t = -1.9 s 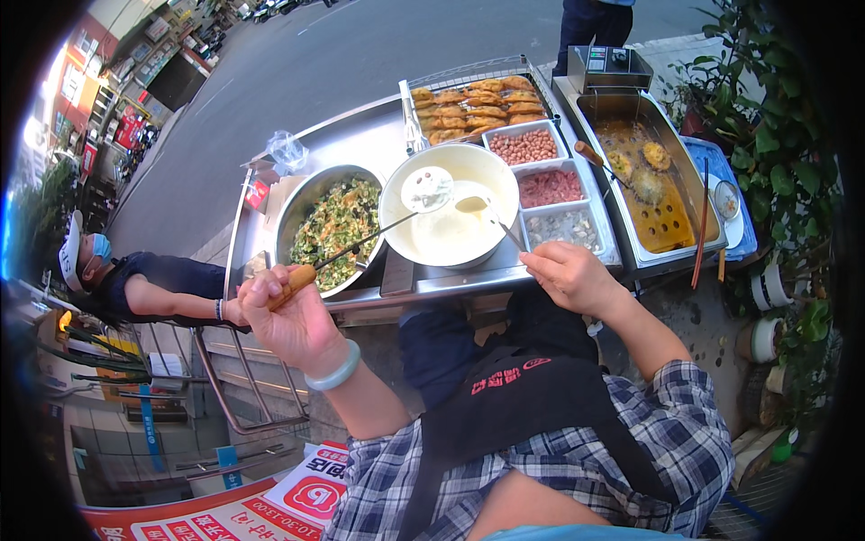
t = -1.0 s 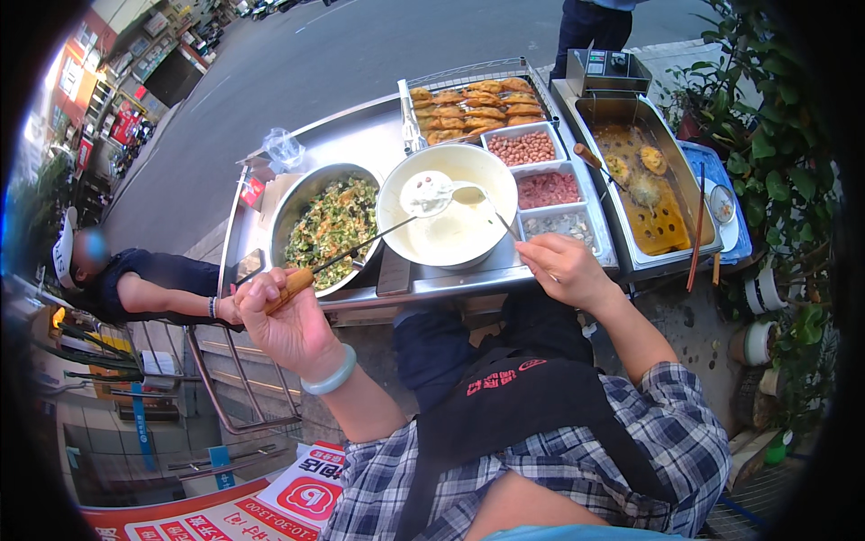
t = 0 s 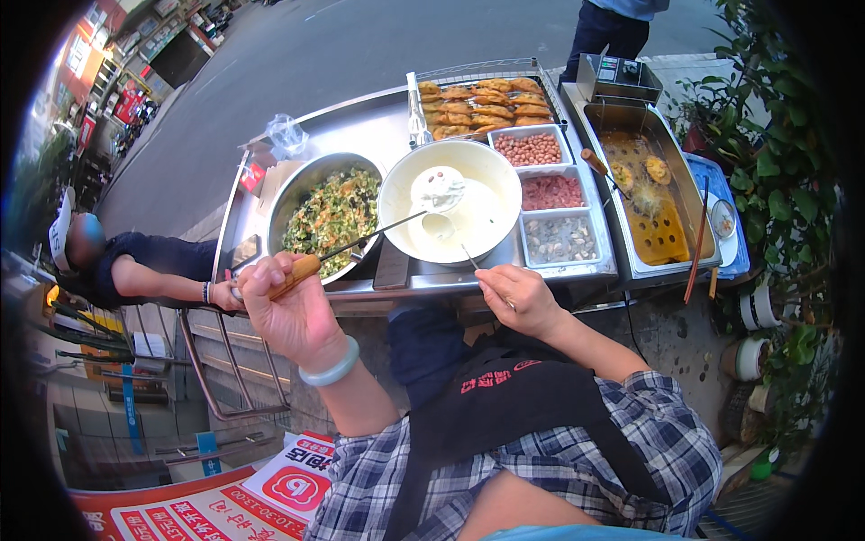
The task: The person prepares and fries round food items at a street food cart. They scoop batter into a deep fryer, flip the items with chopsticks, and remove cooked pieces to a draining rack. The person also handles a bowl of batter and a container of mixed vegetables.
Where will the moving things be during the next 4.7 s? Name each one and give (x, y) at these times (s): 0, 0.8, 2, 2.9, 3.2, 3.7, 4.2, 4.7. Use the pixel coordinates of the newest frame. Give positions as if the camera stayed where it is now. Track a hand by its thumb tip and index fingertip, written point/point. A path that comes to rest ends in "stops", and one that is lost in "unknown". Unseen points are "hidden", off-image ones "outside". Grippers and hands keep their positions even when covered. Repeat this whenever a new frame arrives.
wooden-handled fritter ladle: (370, 235) (369, 245) (371, 252) (376, 266) (365, 258) (362, 246) (373, 236) (373, 248)
metal batter spoon: (459, 245) (500, 196) (471, 167) (445, 159) (467, 145) (497, 166) (504, 194) (513, 186)
left hand: (262, 268)/(257, 290) (256, 289)/(252, 305) (281, 288)/(277, 302) (278, 306)/(273, 316) (261, 311)/(257, 322) (254, 293)/(252, 308) (270, 279)/(269, 297) (272, 299)/(270, 316)
right hand: (485, 288)/(480, 276) (525, 221)/(520, 211) (508, 179)/(501, 172) (432, 110)/(447, 118) (464, 98)/(476, 113) (516, 120)/(516, 140) (546, 162)/(533, 175) (563, 158)/(556, 168)

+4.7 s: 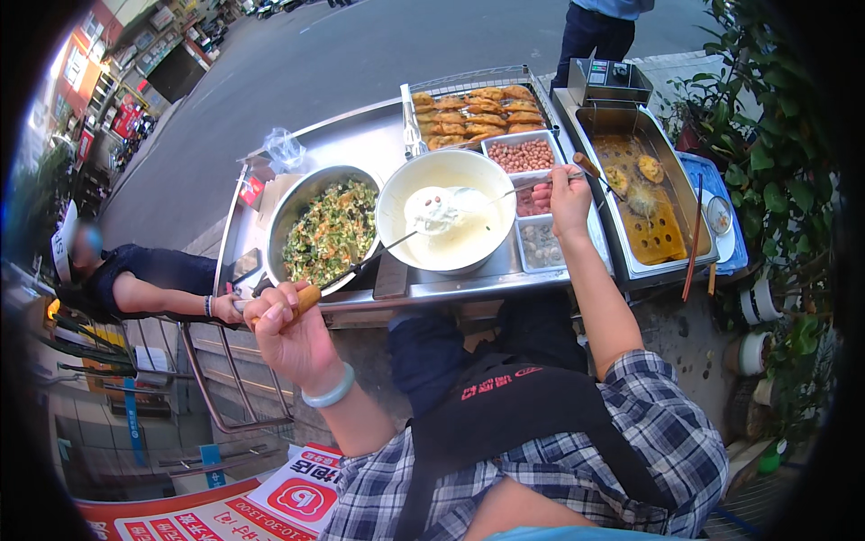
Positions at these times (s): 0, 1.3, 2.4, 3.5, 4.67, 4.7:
wooden-handled fritter ladle: (370, 257) (369, 218) (639, 222) (636, 236) stops
metal batter spoon: (507, 193) (477, 238) (490, 244) stops
left hand: (274, 308)/(272, 325) (229, 272)/(224, 284) (603, 197)/(597, 200) (606, 227)/(598, 228) stops
right hand: (555, 164)/(549, 173) (480, 241)/(487, 239) (533, 342)/(537, 305) (552, 354)/(550, 331) (697, 309)/(699, 304) (708, 302)/(710, 297)

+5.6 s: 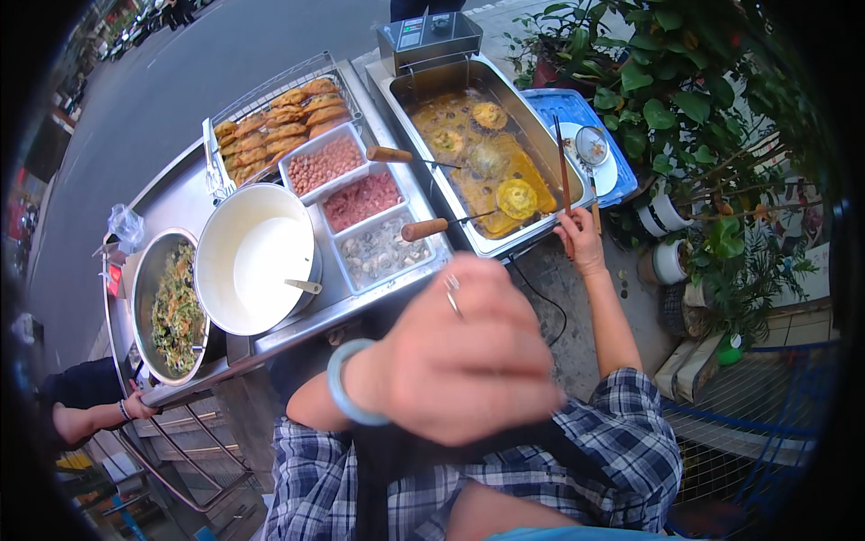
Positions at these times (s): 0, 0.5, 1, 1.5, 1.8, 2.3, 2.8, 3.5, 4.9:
pair of long wooden chopsticks: (564, 169) (540, 178) (518, 174) (492, 167) (539, 174) (559, 210) (572, 232) (541, 232) (524, 244)
round golden fritter: (446, 141) (446, 141) (446, 141) (441, 133) (430, 117) stops
left hand: (519, 396)/(548, 389) outside (352, 427)/(363, 405) (358, 409)/(370, 384) (358, 403)/(373, 378) (384, 228)/(402, 208) (402, 170)/(393, 162) (413, 164)/(396, 155) (399, 159)/(381, 152)
right hand: (557, 227)/(559, 211) (536, 181)/(535, 170) (537, 186)/(536, 176) (508, 187)/(505, 178) (563, 205)/(564, 196) (573, 243)/(574, 228) (594, 271)/(593, 257) (539, 276)/(548, 262) (525, 282)/(532, 271)

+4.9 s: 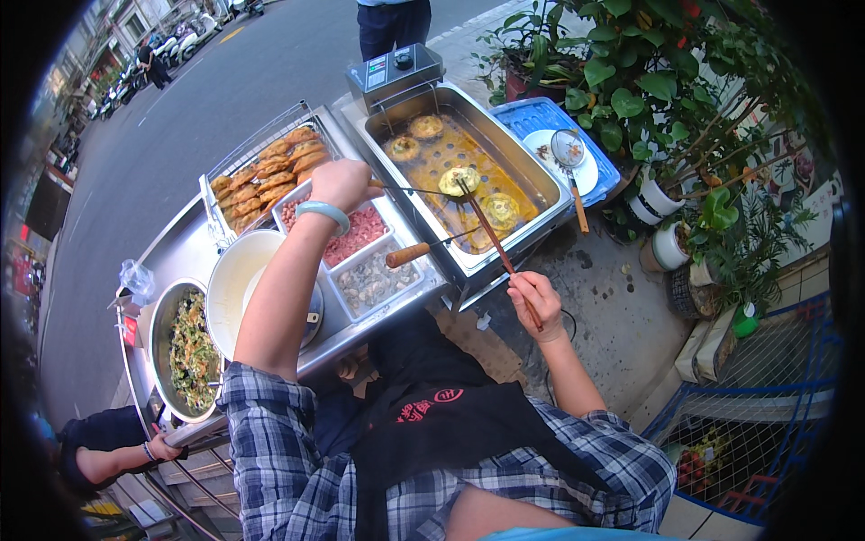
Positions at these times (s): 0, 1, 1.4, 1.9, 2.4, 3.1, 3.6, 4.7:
wooden-handled fritter ladle: (411, 189) (406, 189) (405, 193) (418, 197) (424, 204) (431, 212) hidden (461, 217)
pair of long wooden chopsticks: (501, 253) (501, 252) (498, 252) (548, 212) (545, 201) (541, 205) (542, 176) (542, 176)
pale round vegetable fritter: (459, 181) (453, 179) (455, 178) (463, 172) (462, 172) (459, 175) (444, 169) (464, 173)
left hand: (377, 192)/(360, 189) (375, 195)/(365, 192) (377, 199)/(369, 199) (389, 208)/(368, 212) (397, 218)/(384, 230) (415, 227)/(400, 249) (425, 226)/(425, 221) (448, 252)/(450, 273)
right hand: (510, 289)/(515, 277) (511, 285)/(516, 274) (507, 283)/(513, 270) (542, 252)/(545, 238) (548, 250)/(541, 234) (554, 205)/(544, 183) (286, 305)/(277, 300) (232, 395)/(232, 388)

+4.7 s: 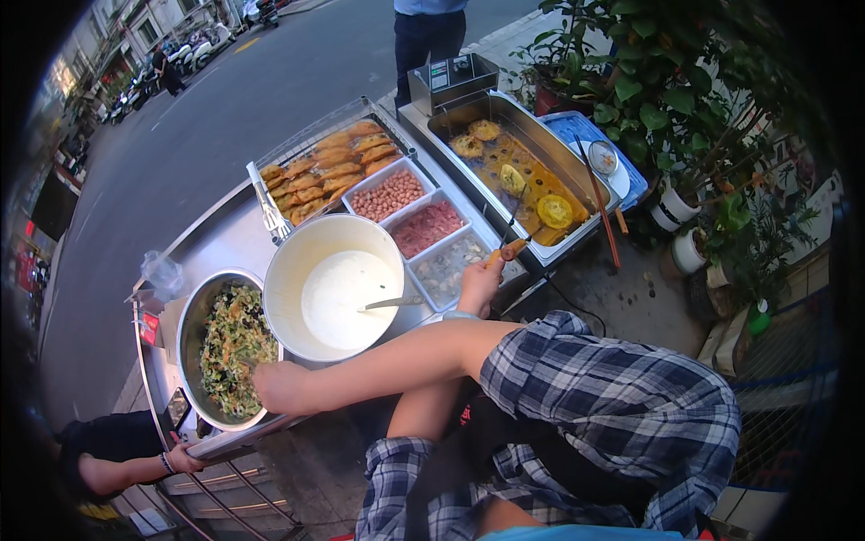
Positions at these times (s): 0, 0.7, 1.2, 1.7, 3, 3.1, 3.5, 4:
wooden-handled fritter ladle: (511, 220) (496, 227) (498, 231) (499, 240) (498, 230) stops
metal tongs: hidden (213, 331) (497, 131) (529, 175) (510, 184) (509, 183) (501, 180) (516, 175)
left hand: (502, 254)/(502, 274) (487, 258)/(489, 273) (486, 274)/(489, 288) (492, 299)/(494, 311) (483, 288)/(488, 301) stops
right hand: (279, 398)/(279, 391) (252, 341)/(249, 333) (509, 172)/(500, 150) (532, 182)/(537, 182) (522, 189)/(527, 190) (522, 189)/(526, 188) (510, 185)/(519, 188) (526, 182)/(534, 183)

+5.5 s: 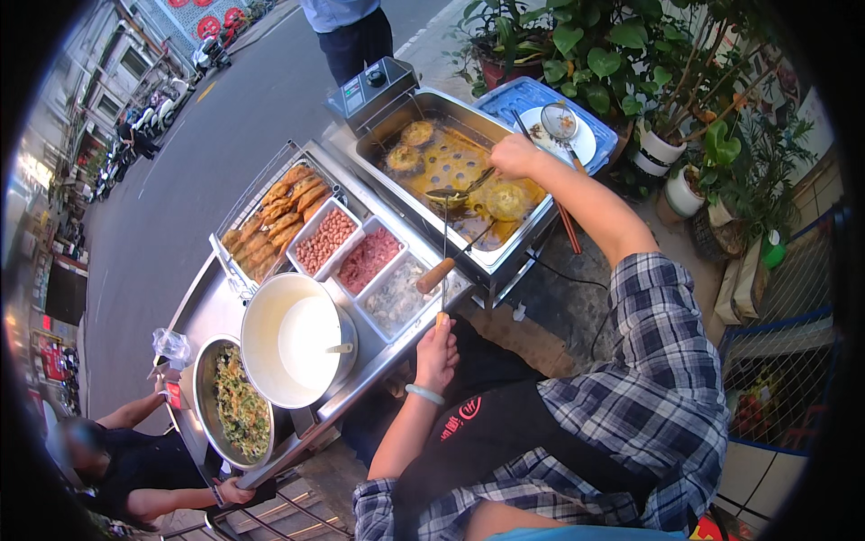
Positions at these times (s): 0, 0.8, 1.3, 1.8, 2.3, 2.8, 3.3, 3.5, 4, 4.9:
metal tongs: (477, 181) (465, 187) (463, 190) (462, 189) (461, 189) (459, 190) (447, 194) stops
pale round vegetable fritter: (447, 195) (443, 197) (443, 198) (443, 197) (442, 199) (442, 199) (436, 202) stops
left hand: (443, 316)/(453, 324) (440, 313)/(451, 320) (440, 311)/(453, 318) (439, 311)/(452, 318) (438, 310)/(452, 319) (439, 308)/(452, 316) (435, 307)/(448, 316) stops
right hand: (499, 173)/(499, 167) (498, 182)/(496, 178) (497, 193)/(493, 186) (494, 196)/(492, 189) (492, 196)/(491, 188) (488, 197)/(485, 186) (473, 197)/(469, 188) (480, 196)/(478, 189) (484, 198)/(479, 185) (471, 198)/(471, 185)

